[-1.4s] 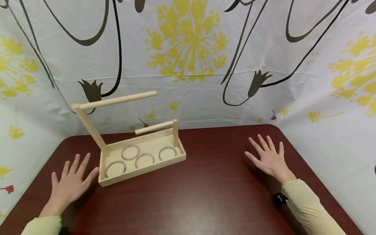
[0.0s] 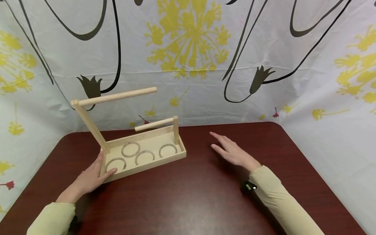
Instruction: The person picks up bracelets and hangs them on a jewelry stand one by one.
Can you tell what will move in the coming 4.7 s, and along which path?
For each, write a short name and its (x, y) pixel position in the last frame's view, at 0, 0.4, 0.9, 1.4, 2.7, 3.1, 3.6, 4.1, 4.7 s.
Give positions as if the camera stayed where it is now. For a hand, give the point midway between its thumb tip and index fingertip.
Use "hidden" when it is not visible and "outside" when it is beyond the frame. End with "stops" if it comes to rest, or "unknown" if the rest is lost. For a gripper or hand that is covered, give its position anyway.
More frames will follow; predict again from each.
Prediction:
wooden jewelry stand with tray: (142, 151) (142, 151) (143, 151) (152, 152) (188, 150) stops
left hand: (112, 159) (112, 159) (112, 159) (121, 158) (158, 155) stops
right hand: (215, 139) (186, 138) (179, 140) (189, 145) (222, 152) stops

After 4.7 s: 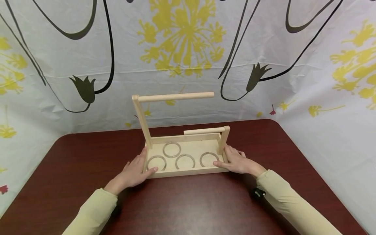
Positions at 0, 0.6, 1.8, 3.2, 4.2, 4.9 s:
right hand: (220, 152) (229, 149) (203, 165) (188, 158) (184, 159) (180, 159)

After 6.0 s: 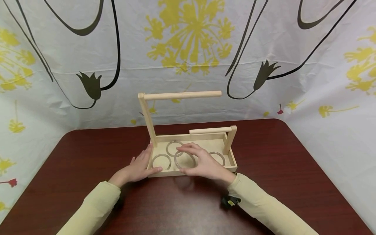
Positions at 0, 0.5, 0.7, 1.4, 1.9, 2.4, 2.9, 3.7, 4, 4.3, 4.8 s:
translucent pale pink bangle: (185, 161) (188, 157) (190, 154) (211, 128) (223, 116) (226, 108) (222, 100) (213, 100) (211, 99) (207, 100) (199, 101)
right hand: (182, 159) (184, 157) (187, 153) (212, 127) (225, 113) (228, 106) (225, 97) (216, 97) (213, 97) (209, 97) (201, 99)

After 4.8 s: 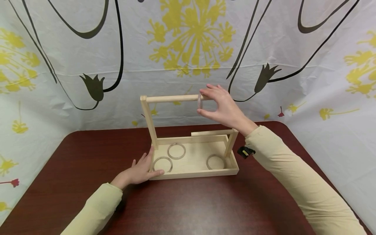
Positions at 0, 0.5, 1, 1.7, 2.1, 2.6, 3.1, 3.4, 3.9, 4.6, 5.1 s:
translucent pale pink bangle: (200, 103) (195, 104) (186, 104) (172, 104) (166, 105) (159, 105) stops
right hand: (202, 101) (196, 101) (187, 102) (174, 102) (167, 102) (161, 102) (162, 101) (163, 101) (166, 102) (174, 115) (176, 128)

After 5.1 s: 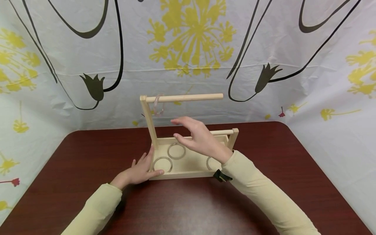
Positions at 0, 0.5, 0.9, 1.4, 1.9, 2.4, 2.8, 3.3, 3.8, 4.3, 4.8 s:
right hand: (175, 128) (172, 148) (175, 153) stops

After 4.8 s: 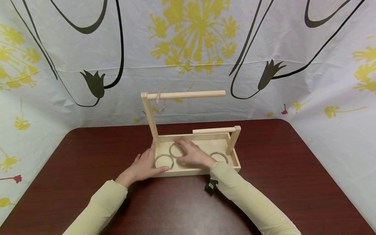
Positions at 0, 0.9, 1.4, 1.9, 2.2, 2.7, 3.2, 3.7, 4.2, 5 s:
translucent pale pink bangle: (178, 151) (182, 156) (182, 157) (181, 158) (181, 157) (181, 157) (182, 156) (183, 155) (184, 153) (196, 142)
right hand: (179, 151) (180, 156) (180, 157) (179, 157) (179, 157) (178, 156) (180, 156) (180, 156) (181, 153) (194, 141)

